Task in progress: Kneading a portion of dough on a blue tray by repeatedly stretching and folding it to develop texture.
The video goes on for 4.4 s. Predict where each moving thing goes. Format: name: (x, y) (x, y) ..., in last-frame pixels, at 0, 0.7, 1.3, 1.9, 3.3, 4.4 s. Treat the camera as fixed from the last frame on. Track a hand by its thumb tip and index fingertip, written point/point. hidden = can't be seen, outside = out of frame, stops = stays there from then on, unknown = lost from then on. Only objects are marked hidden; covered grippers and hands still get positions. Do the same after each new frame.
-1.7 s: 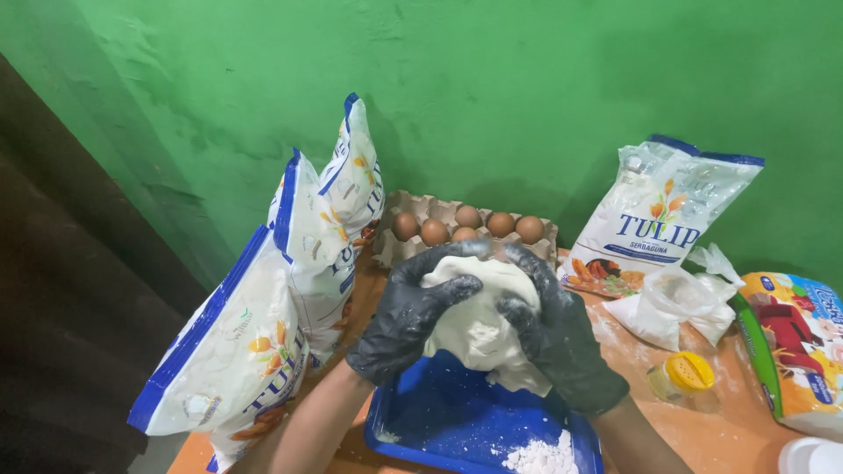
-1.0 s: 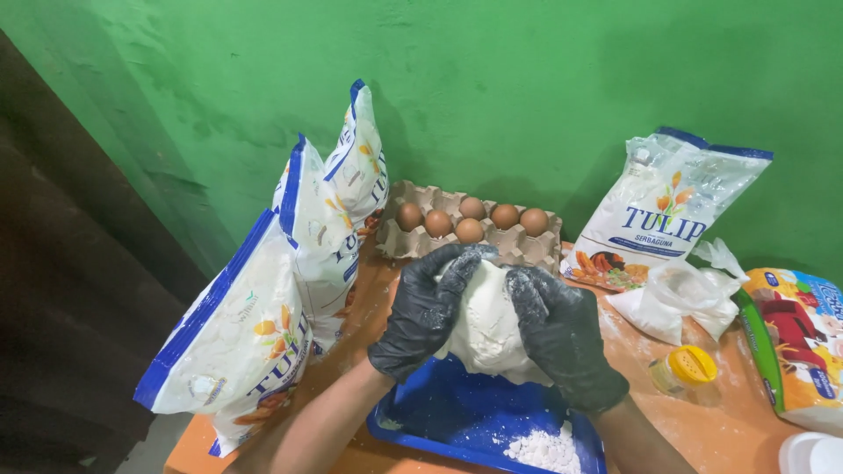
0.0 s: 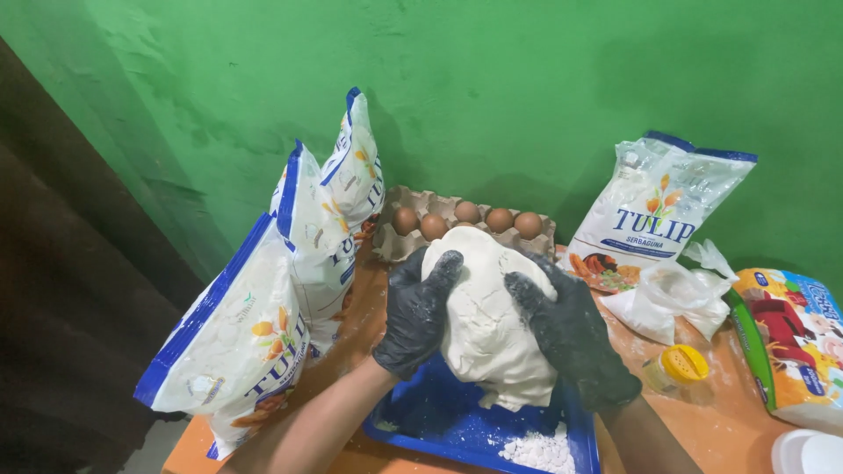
white dough: (487, 313) (500, 286) (504, 325) (510, 322) (496, 326) (485, 334)
left hand: (469, 245)/(460, 251) (493, 274)/(471, 241) (488, 286)/(490, 259) (515, 337)/(504, 299) (487, 291)/(484, 248) (481, 282)/(485, 266)
right hand: (500, 260)/(510, 235) (520, 269)/(542, 223) (505, 281)/(521, 245) (537, 273)/(540, 233) (517, 287)/(515, 262) (511, 273)/(506, 239)

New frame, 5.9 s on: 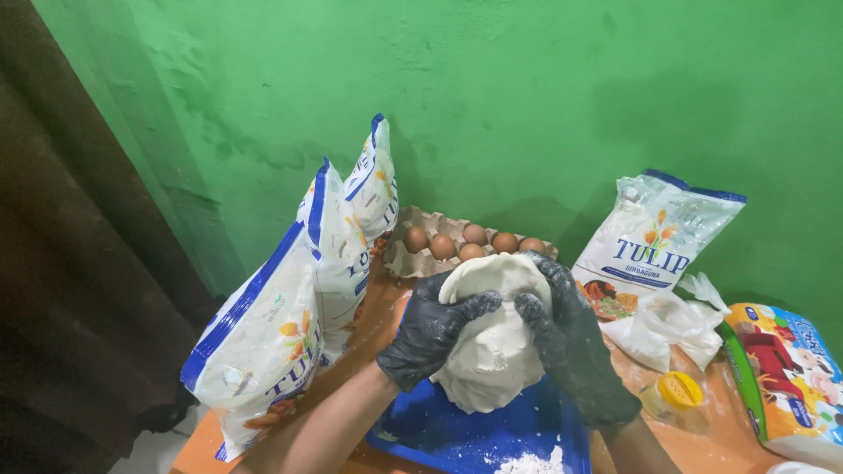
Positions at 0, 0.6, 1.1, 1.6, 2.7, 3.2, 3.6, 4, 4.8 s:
white dough: (493, 332) (491, 328) (492, 336) (487, 331) (504, 313) (508, 315) (515, 323) (495, 291) (488, 298)
left hand: (491, 296)/(485, 277) (477, 279)/(483, 266) (481, 282)/(493, 265) (480, 273)/(487, 262) (490, 287)/(488, 265) (495, 295)/(490, 272) (502, 305)/(494, 291) (478, 276)/(471, 252) (505, 290)/(478, 266)
right hand: (518, 294)/(519, 267) (520, 297)/(517, 271) (532, 292)/(524, 262) (500, 304)/(512, 271) (529, 312)/(529, 291) (548, 303)/(538, 295) (566, 297)/(558, 313) (494, 346)/(501, 315) (545, 348)/(537, 310)

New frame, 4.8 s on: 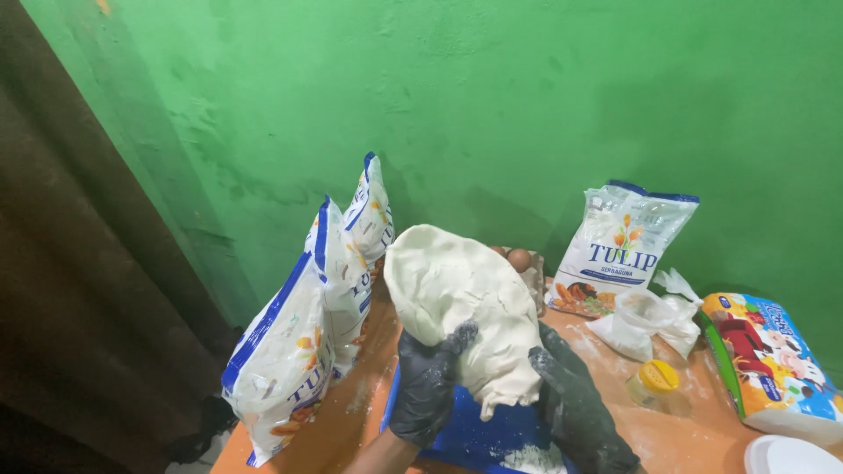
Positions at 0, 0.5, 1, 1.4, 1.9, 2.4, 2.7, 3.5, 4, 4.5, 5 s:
white dough: (472, 309) (504, 346) (505, 388) (486, 368) (488, 370) (482, 359) (479, 363) (475, 355) (475, 346) stops
left hand: (487, 301)/(463, 281) (498, 394)/(516, 407) (512, 339)/(507, 325) (478, 309)/(499, 304) (502, 318)/(499, 330) (494, 316)/(499, 311) (485, 300)/(497, 281) (484, 336)/(488, 316) (483, 319)/(480, 299) (476, 316)/(462, 273) (475, 303)/(474, 280)
right hand: (520, 349)/(516, 316) (527, 318)/(541, 310) (521, 337)/(512, 297) (514, 309)/(503, 298) (510, 313)/(493, 309) (516, 345)/(520, 292) (507, 327)/(511, 302) (494, 303)/(496, 263) (508, 298)/(504, 294) (478, 325)/(489, 300) (498, 309)/(503, 295)

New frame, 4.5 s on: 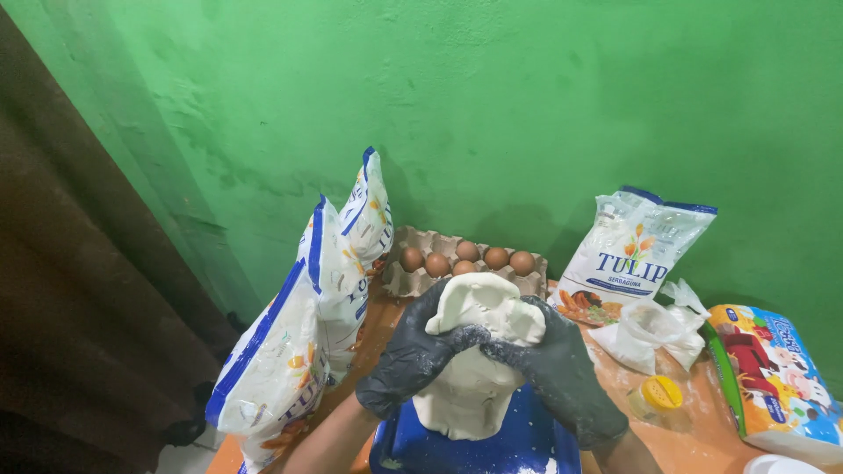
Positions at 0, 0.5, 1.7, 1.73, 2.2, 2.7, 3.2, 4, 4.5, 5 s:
white dough: (478, 358) (479, 359) (486, 354) (487, 354) (476, 349) (481, 342) (477, 344) (471, 378) (492, 401) (517, 393)
left hand: (481, 329)/(467, 280) (481, 318)/(481, 291) (492, 348)/(470, 283) (488, 356)/(468, 281) (474, 333)/(458, 293) (472, 319)/(447, 282) (438, 342)/(448, 308) (422, 348)/(420, 319) (486, 366)/(473, 321) (507, 386)/(504, 333)
right hand: (483, 338)/(495, 310) (504, 319)/(508, 303) (519, 310)/(519, 301) (523, 308)/(522, 302) (501, 331)/(500, 305) (507, 335)/(515, 311) (508, 325)/(503, 301) (483, 336)/(476, 311) (473, 384)/(475, 385) (522, 365)/(512, 332)

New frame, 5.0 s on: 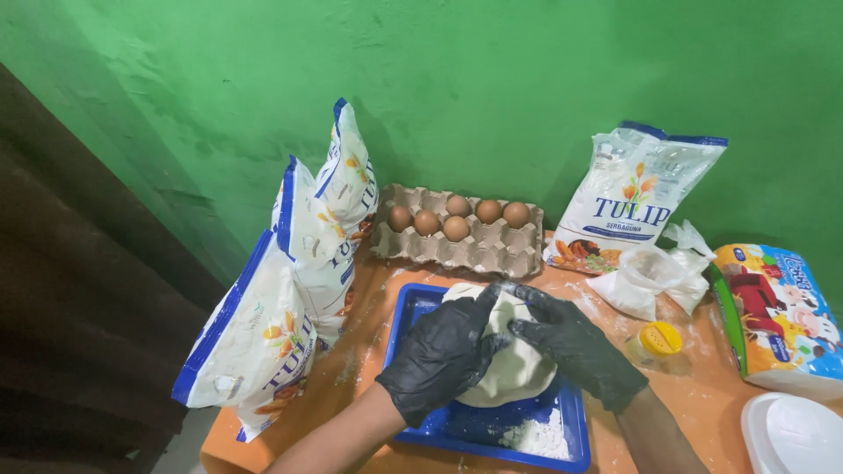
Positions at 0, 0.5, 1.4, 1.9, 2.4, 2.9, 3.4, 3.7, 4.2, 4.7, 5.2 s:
white dough: (506, 349) (509, 350) (493, 356) (480, 377) (484, 389) (461, 388) (485, 391) (474, 388) (474, 390) (459, 358) (460, 361)
left hand: (496, 342)/(491, 289) (507, 377)/(505, 318) (472, 345)/(472, 280) (462, 359)/(475, 317) (447, 360)/(461, 359) (463, 353)/(466, 355) (471, 400)/(456, 368) (477, 410)/(451, 368) (463, 411)/(432, 378) (437, 368)/(453, 329) (437, 377)/(446, 334)
right hand: (510, 321)/(500, 287) (522, 331)/(528, 330) (503, 342)/(521, 288) (497, 356)/(505, 322) (477, 364)/(470, 325) (466, 387)/(433, 359) (487, 386)/(478, 337) (474, 399)/(485, 377) (482, 400)/(489, 377) (463, 377)/(459, 312) (472, 387)/(465, 335)

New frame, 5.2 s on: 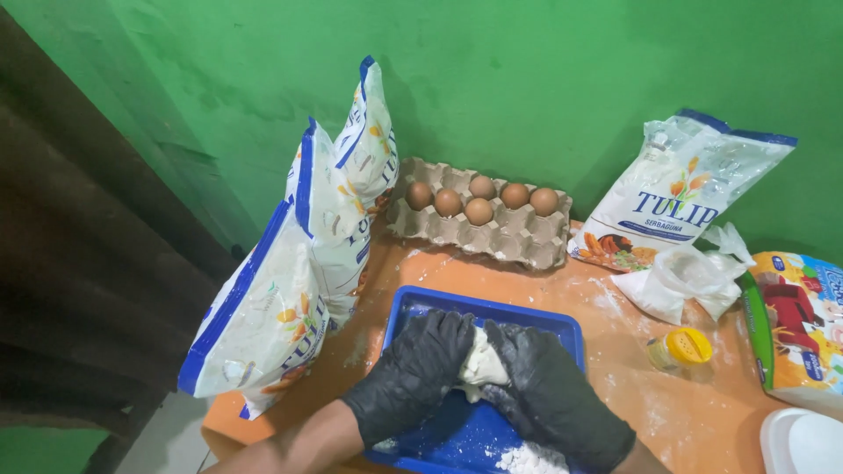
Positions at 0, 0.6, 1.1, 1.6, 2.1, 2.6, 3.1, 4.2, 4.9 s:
white dough: (479, 361) (484, 381) (481, 390) (480, 384) (464, 346) (474, 365) (479, 390) (489, 370) (491, 388)
left hand: (454, 375)/(467, 331) (449, 386)/(471, 348) (483, 388)/(484, 366) (468, 366)/(470, 309) (456, 356)/(450, 326) (435, 374)/(454, 325) (456, 415)/(472, 350) (472, 393)/(474, 339) (456, 410)/(469, 358)
right hand: (490, 389)/(484, 333) (473, 407)/(485, 355) (472, 415)/(467, 348) (479, 412)/(480, 355) (470, 376)/(474, 315) (468, 397)/(478, 332) (473, 419)/(490, 346) (493, 404)/(502, 349) (496, 421)/(505, 350)

